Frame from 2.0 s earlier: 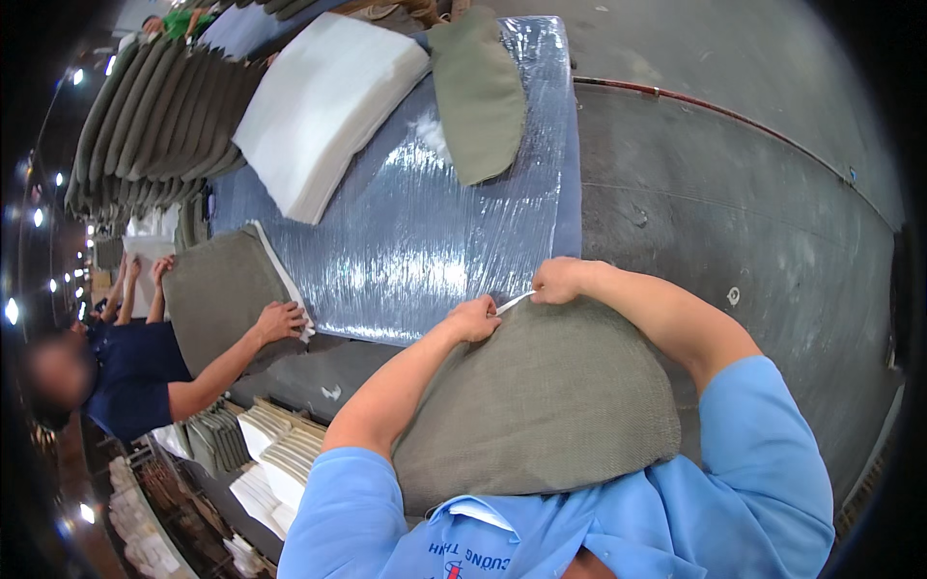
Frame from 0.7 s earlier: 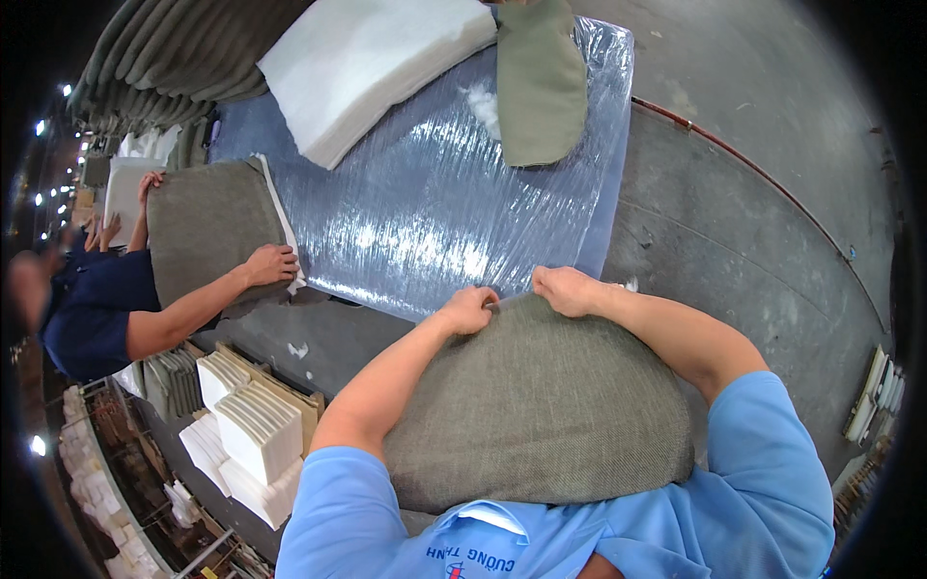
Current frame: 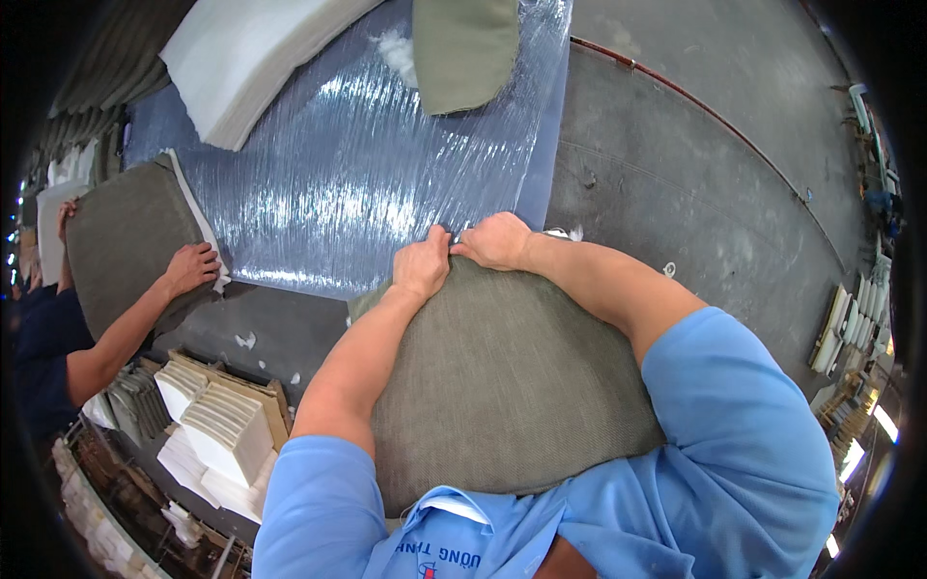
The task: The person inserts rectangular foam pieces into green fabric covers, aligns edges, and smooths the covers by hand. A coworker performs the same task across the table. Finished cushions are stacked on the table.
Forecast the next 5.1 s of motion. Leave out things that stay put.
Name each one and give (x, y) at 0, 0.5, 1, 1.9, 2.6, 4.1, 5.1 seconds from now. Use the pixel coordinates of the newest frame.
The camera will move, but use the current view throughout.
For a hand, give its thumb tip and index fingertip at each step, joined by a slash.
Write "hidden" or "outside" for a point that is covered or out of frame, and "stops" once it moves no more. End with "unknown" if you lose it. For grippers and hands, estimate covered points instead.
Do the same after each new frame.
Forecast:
green fabric-covered foam cushion: (507, 388) (503, 383) (494, 373) (470, 337) (440, 379) (517, 302) (517, 247)
left hand: (449, 242)/(438, 244) (410, 256)/(399, 268) (403, 265)/(385, 273) (281, 355)/(326, 366) (268, 413)/(304, 390) (456, 343)/(447, 329) (487, 319)/(486, 321)
right hand: (455, 254)/(480, 250) (478, 259)/(503, 250) (480, 255)/(499, 245) (635, 226)/(577, 261) (726, 248)/(641, 288) (520, 131)/(549, 124) (434, 339)/(443, 306)

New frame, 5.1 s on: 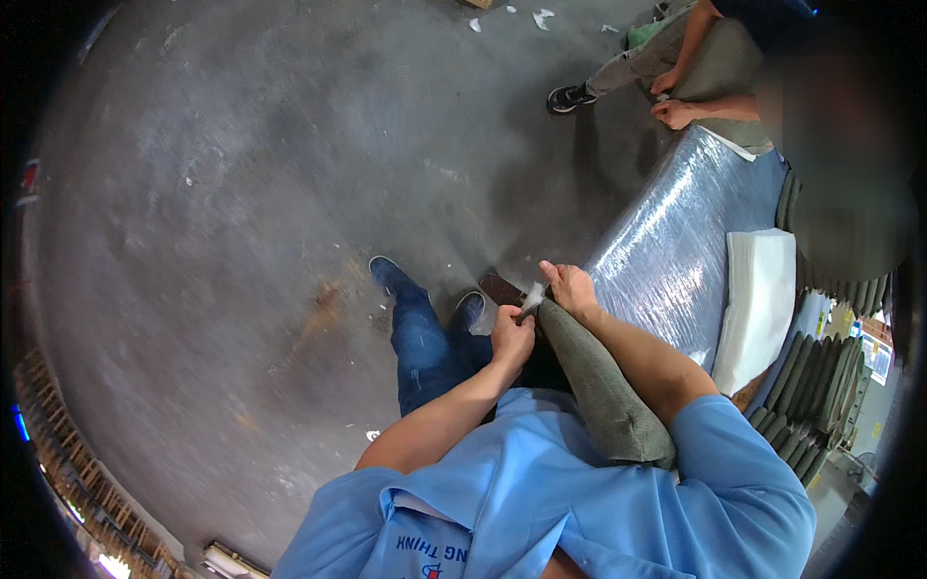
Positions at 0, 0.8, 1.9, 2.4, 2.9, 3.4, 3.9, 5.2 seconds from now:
green fabric-covered foam cushion: (603, 388) (609, 393) (579, 400) (588, 391) (580, 400) (602, 397) (597, 393) (613, 319)
left hand: (530, 318)/(519, 310) (506, 289)/(510, 294) (502, 267)/(504, 277) (584, 338)/(602, 346) (539, 278)/(549, 286) (579, 295)/(577, 297) (634, 269)/(626, 284) (676, 264)/(655, 243)
right hand: (542, 261)/(552, 280) (515, 259)/(534, 275) (518, 258)/(528, 263) (534, 234)/(545, 241) (645, 428)/(636, 431) (649, 452)/(637, 437) (588, 486)/(595, 454) (515, 388)/(516, 381)

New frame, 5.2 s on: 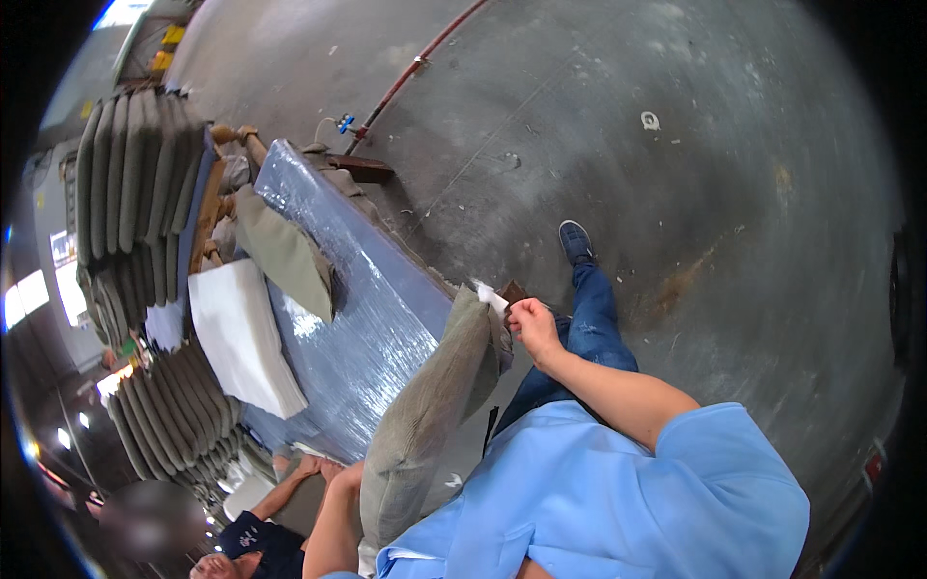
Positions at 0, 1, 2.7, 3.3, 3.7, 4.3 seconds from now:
green fabric-covered foam cushion: (432, 413) (452, 418) (503, 427) (505, 422) (528, 406) (513, 370)
left hand: (398, 471)/(407, 457) (471, 273)/(467, 276) (505, 263)/(497, 274) (480, 288)/(477, 290) (450, 365)/(445, 367) (417, 370)/(420, 373)
right hand: (511, 305)/(510, 308) (507, 280)/(501, 304) (528, 292)/(533, 308) (525, 279)/(532, 295) (513, 266)/(516, 287) (450, 248)/(467, 248)

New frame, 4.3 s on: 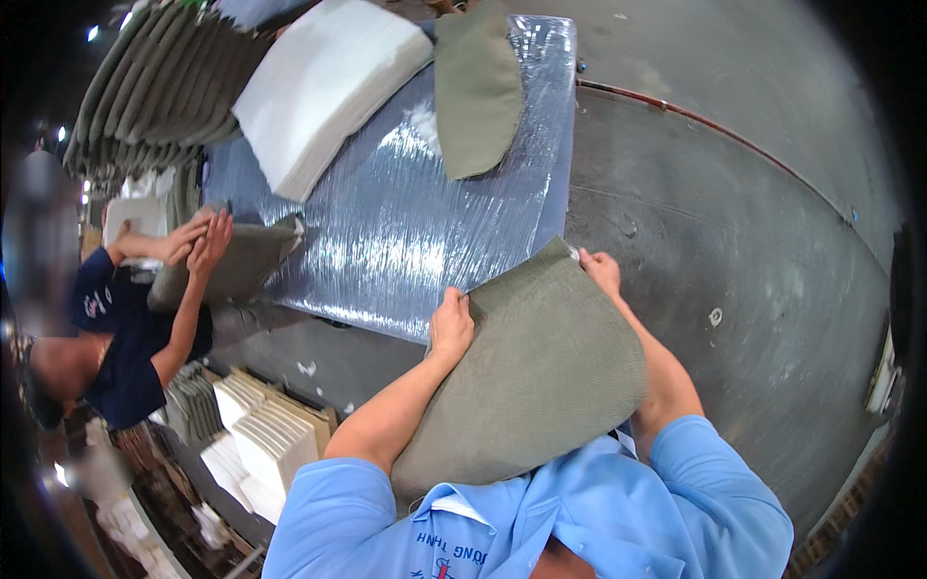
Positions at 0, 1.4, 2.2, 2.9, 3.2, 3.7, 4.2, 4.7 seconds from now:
green fabric-covered foam cushion: (527, 373) (547, 407) (545, 405) (512, 388) (528, 386) (479, 381) (411, 389) (541, 317)
left hand: (461, 300)/(456, 303) (458, 319)/(453, 328) (432, 348)/(425, 340) (389, 432)/(414, 428) (401, 398)/(424, 392) (438, 416)/(449, 398) (496, 348)/(495, 341) (435, 291)/(455, 293)
right hand: (572, 247)/(576, 259) (483, 303)/(494, 288) (504, 289)/(500, 270) (569, 268)/(560, 305) (530, 289)/(528, 296) (494, 479)/(416, 438) (471, 388)/(426, 338) (611, 351)/(618, 270)

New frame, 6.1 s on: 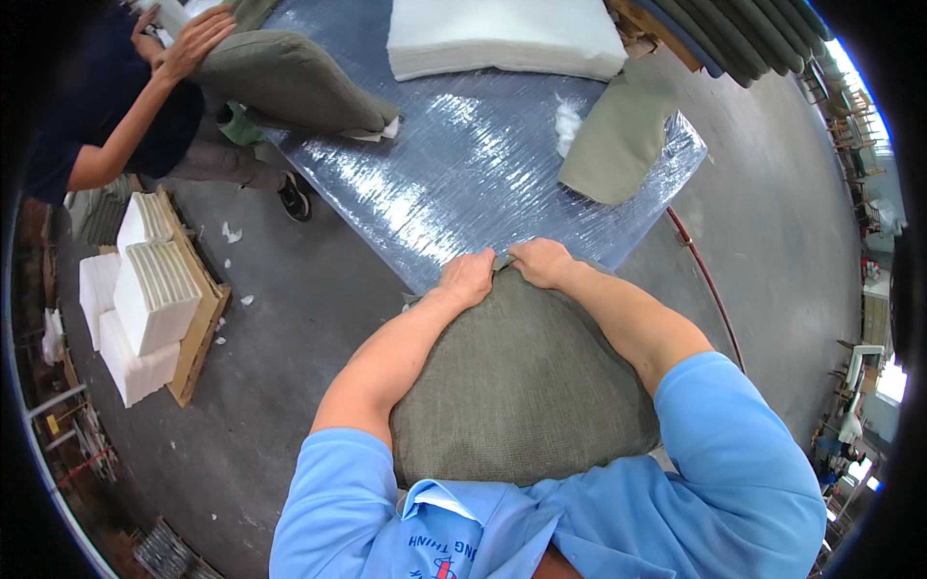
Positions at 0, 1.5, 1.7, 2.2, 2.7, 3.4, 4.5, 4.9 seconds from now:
green fabric-covered foam cushion: (521, 379) (543, 376) (540, 366) (533, 376) (531, 379) (584, 348) (536, 367) (562, 352)
left hand: (491, 265)/(486, 261) (394, 355)/(386, 342) (410, 362)/(405, 367) (424, 316)/(410, 339) (417, 279)/(409, 301) (312, 353)/(373, 348) (362, 349)/(403, 349) (435, 382)/(447, 373)
right hand: (513, 264)/(517, 258) (657, 332)/(661, 320) (639, 349)/(644, 352) (606, 312)/(630, 323) (589, 277)/(590, 295) (740, 340)/(682, 318) (677, 269)/(650, 284) (681, 224)/(666, 246)

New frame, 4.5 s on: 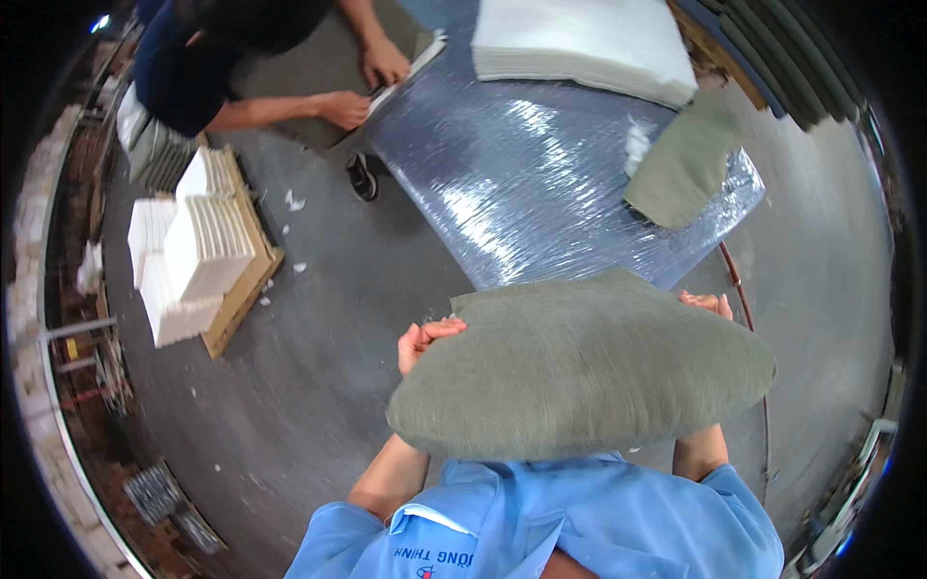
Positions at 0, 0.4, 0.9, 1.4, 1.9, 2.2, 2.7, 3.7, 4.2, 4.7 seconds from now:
green fabric-covered foam cushion: (579, 368) (606, 359) (603, 326) (594, 305) (586, 329) (588, 329) (588, 344) (589, 349) (583, 356) (607, 340)
left hand: (414, 323)/(454, 330) (478, 369)/(491, 362) (506, 354)/(498, 343) (524, 335)/(503, 327) (517, 358)/(510, 339) (516, 357)/(507, 338) (512, 343)/(499, 323) (495, 361)/(497, 349) (491, 361)/(498, 361) (502, 349)/(521, 340)
right hand: (725, 297)/(698, 307) (734, 252)/(718, 272) (539, 278)/(533, 266) (474, 328)/(482, 317) (475, 338)/(488, 329) (481, 330)/(497, 323) (470, 337)/(497, 325) (467, 349)/(488, 338) (467, 347)/(486, 336) (481, 341)/(496, 331)

